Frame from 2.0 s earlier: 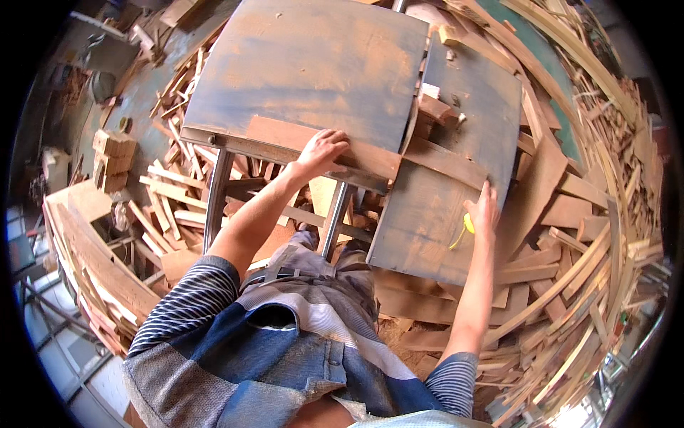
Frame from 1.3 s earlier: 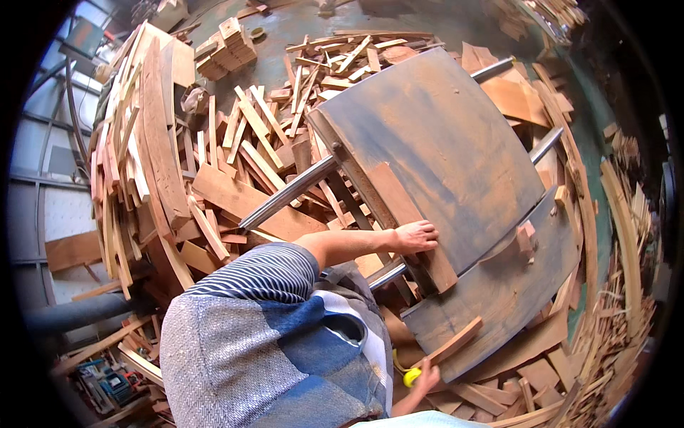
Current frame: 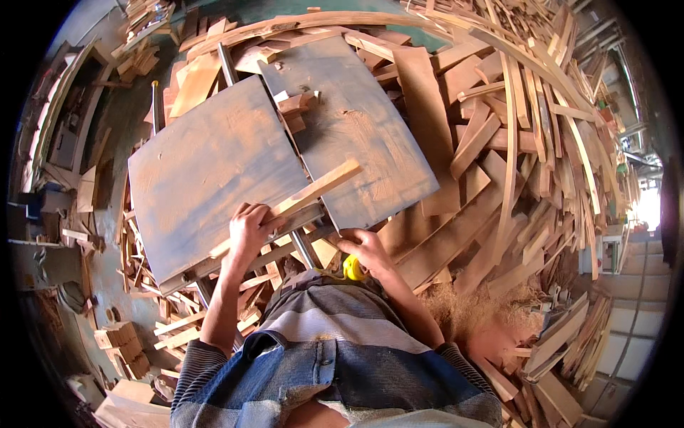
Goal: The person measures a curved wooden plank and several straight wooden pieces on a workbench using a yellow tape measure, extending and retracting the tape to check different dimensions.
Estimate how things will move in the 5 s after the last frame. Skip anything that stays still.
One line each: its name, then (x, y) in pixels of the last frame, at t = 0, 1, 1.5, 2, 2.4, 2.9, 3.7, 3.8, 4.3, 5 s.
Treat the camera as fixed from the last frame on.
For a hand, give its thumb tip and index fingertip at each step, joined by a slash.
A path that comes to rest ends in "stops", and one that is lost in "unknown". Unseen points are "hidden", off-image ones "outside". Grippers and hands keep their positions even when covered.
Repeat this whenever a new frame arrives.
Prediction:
yellow tape measure: (354, 267) (467, 196) (392, 286) (385, 272) (384, 274) (387, 274) (479, 218) (486, 194) (482, 125) (476, 47)
short flat wooden board: (286, 209) (482, 152) stops
long reddish-brown plank: (534, 70) (534, 70) (534, 70) (534, 70) (534, 70) (534, 70) (534, 70) (534, 70) (534, 70) (519, 40)
left hand: (283, 222)/(272, 215) (335, 259)/(328, 250) (301, 266)/(296, 266) (324, 262)/(314, 262) (324, 264)/(315, 267) (328, 264)/(320, 267) (396, 243)/(397, 231) (398, 222)/(397, 206) (414, 182)/(405, 154) (416, 185)/(403, 164)
right hand: (340, 244)/(341, 236) (476, 178)/(476, 183) (392, 268)/(390, 271) (382, 259)/(380, 261) (383, 264)/(381, 269) (382, 263)/(381, 268) (482, 196)/(478, 197) (491, 175)/(487, 175) (486, 109)/(482, 109) (492, 35)/(483, 41)

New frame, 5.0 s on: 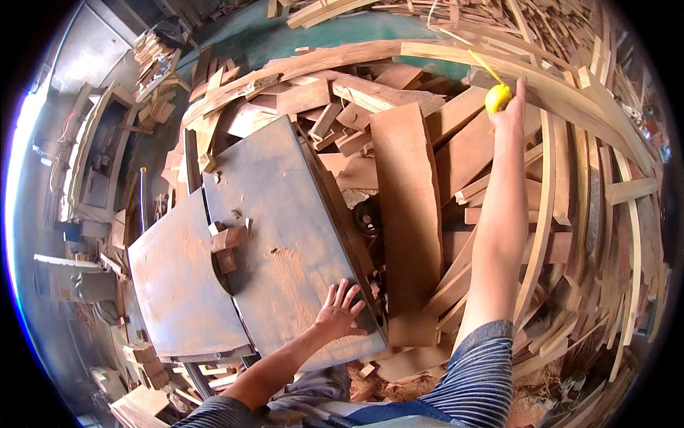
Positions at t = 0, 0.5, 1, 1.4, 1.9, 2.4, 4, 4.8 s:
yellow tape measure: (498, 98) (512, 127) (569, 324) outside outside (370, 425) outside (587, 37)
long reddish-brown plank: (572, 105) (612, 145) (621, 324) hidden hidden outside outside outside
left hand: (366, 333)/(361, 300) (364, 332)/(361, 298) (368, 327)/(365, 289) (374, 346)/(372, 316) outside/(347, 402) (319, 423)/(327, 398) (358, 360)/(361, 328) (364, 336)/(374, 299)
right hand: (523, 76)/(512, 84) (532, 101)/(521, 105) (603, 287)/(585, 271) outside/(480, 408) outside/(358, 405) (383, 417)/(384, 400) outside unknown

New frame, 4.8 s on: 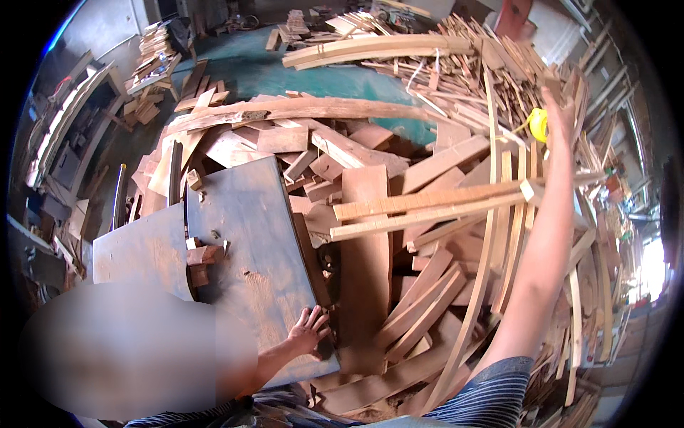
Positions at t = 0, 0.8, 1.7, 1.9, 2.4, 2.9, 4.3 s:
yellow tape measure: (539, 125) (514, 312) outside (266, 415) (288, 354) (264, 344) (284, 384)
long curved bark-edged plank: (550, 91) (546, 247) (272, 357) (215, 362) (215, 363) (205, 346) (167, 351)
left hand: (319, 360)/(329, 328) (323, 356)/(334, 326) (246, 387)/(248, 378) (191, 384)/(192, 373) (145, 400)/(143, 394) (124, 379)/(118, 371) (157, 358)/(151, 349)
right hand: (541, 87)/(563, 95) (537, 293)/(540, 288) (234, 421)/(244, 411) (264, 395)/(272, 388) (288, 330)/(293, 327) (258, 323)/(264, 318) (277, 363)/(280, 348)

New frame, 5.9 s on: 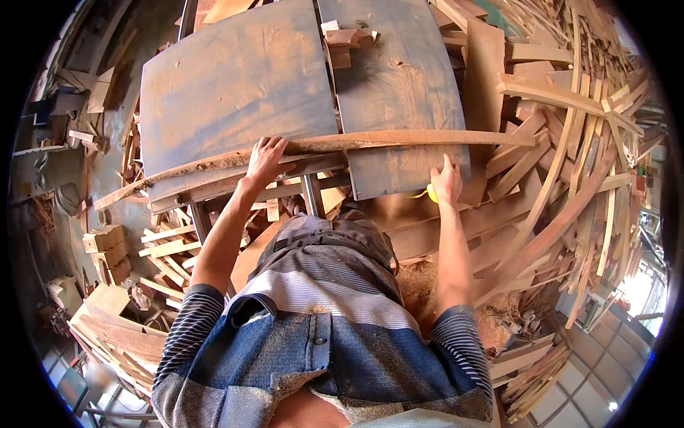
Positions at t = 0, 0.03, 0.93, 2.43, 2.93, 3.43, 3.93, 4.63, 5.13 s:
yellow tape measure: (433, 193) (431, 194) (393, 228) (399, 231) (397, 236) (390, 243) (390, 240) (395, 203) (414, 162)
long curved bark-edged plank: (315, 144) (315, 144) (316, 146) (272, 162) (302, 159) (297, 163) (282, 169) (258, 175) (260, 176)
left hand: (291, 165)/(286, 141) (291, 165)/(285, 141) (290, 168)/(284, 148) (239, 178)/(235, 156) (292, 169)/(285, 155) (293, 170)/(286, 159) (304, 174)/(295, 165) (271, 217)/(263, 217) (256, 216)/(252, 212)
right hand: (435, 169)/(447, 154) (433, 171)/(445, 156) (402, 206)/(408, 203) (404, 207)/(409, 203) (403, 212)/(408, 208) (396, 221)/(400, 219) (389, 224)/(389, 221) (396, 178)/(395, 179) (411, 135)/(411, 143)

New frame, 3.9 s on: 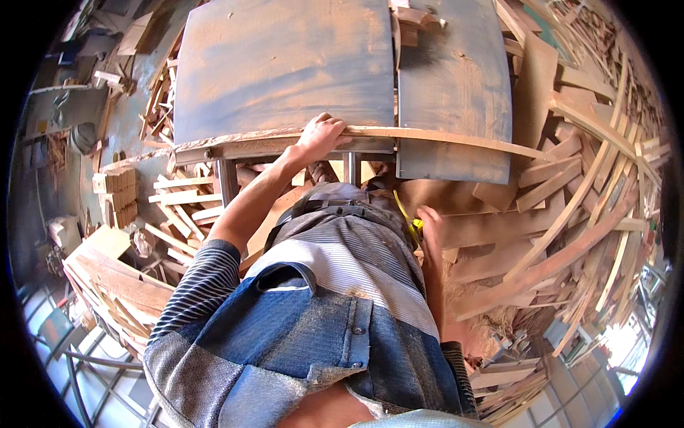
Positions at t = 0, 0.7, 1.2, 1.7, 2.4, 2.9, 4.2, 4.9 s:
yellow tape measure: (418, 227) (432, 191) (457, 155) (473, 166) (481, 201) (480, 195) (487, 159) (457, 184)
long curved bark-edged plank: (326, 132) (302, 132) (303, 133) (330, 125) (286, 144) (270, 133) (322, 117) (350, 128)
left hand: (349, 141)/(342, 130) (308, 178)/(299, 176) (290, 174)/(285, 169) (238, 141)/(247, 141) (234, 141)/(251, 128) (216, 136)/(239, 123) (286, 128)/(277, 107) (301, 143)/(301, 121)
right hand: (420, 210)/(420, 208) (438, 166)/(436, 167) (460, 128)/(458, 136) (486, 137)/(480, 142) (503, 173)/(487, 168) (498, 168)/(489, 166) (493, 137)/(486, 143) (461, 161)/(474, 147)

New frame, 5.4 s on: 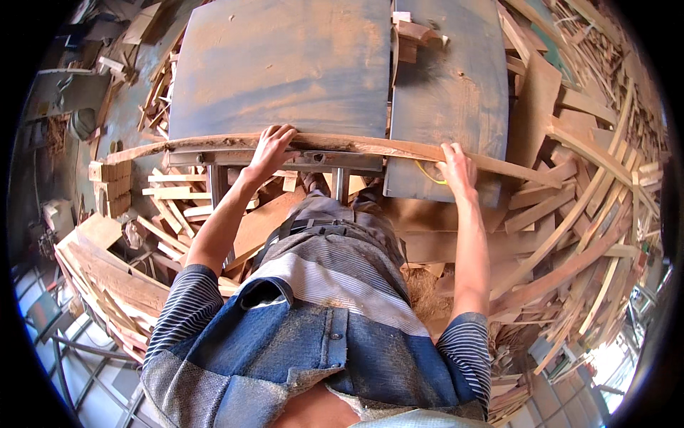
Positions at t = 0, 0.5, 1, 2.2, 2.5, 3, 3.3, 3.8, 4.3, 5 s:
yellow tape measure: (447, 178) (486, 184) (489, 147) (475, 197) (448, 195) (451, 183) (453, 175) (475, 173) (468, 164) (473, 144)
long curved bark-edged plank: (331, 142) (338, 139) (344, 93) (257, 79) (249, 112) (245, 146) (267, 142) (329, 126) (343, 125) (335, 95)
grey metal sliding saw table: (283, 70) (284, 72) (289, 38) (286, 31) (284, 57) (288, 80) stops
left hand: (294, 154)/(295, 132) (293, 152)/(292, 130) (298, 106)/(296, 83) (305, 92)/(299, 73) (297, 126)/(296, 102) (221, 160)/(213, 134) (222, 164)/(212, 136) (238, 160)/(230, 131) (263, 141)/(258, 119) (236, 112)/(232, 97)
right hand: (441, 164)/(445, 145) (481, 168)/(485, 149) (484, 127)/(488, 110) (474, 181)/(476, 162) (452, 172)/(456, 154) (393, 159)/(387, 141) (449, 154)/(444, 135) (469, 149)/(474, 129) (459, 144)/(464, 127) (463, 125)/(467, 107)

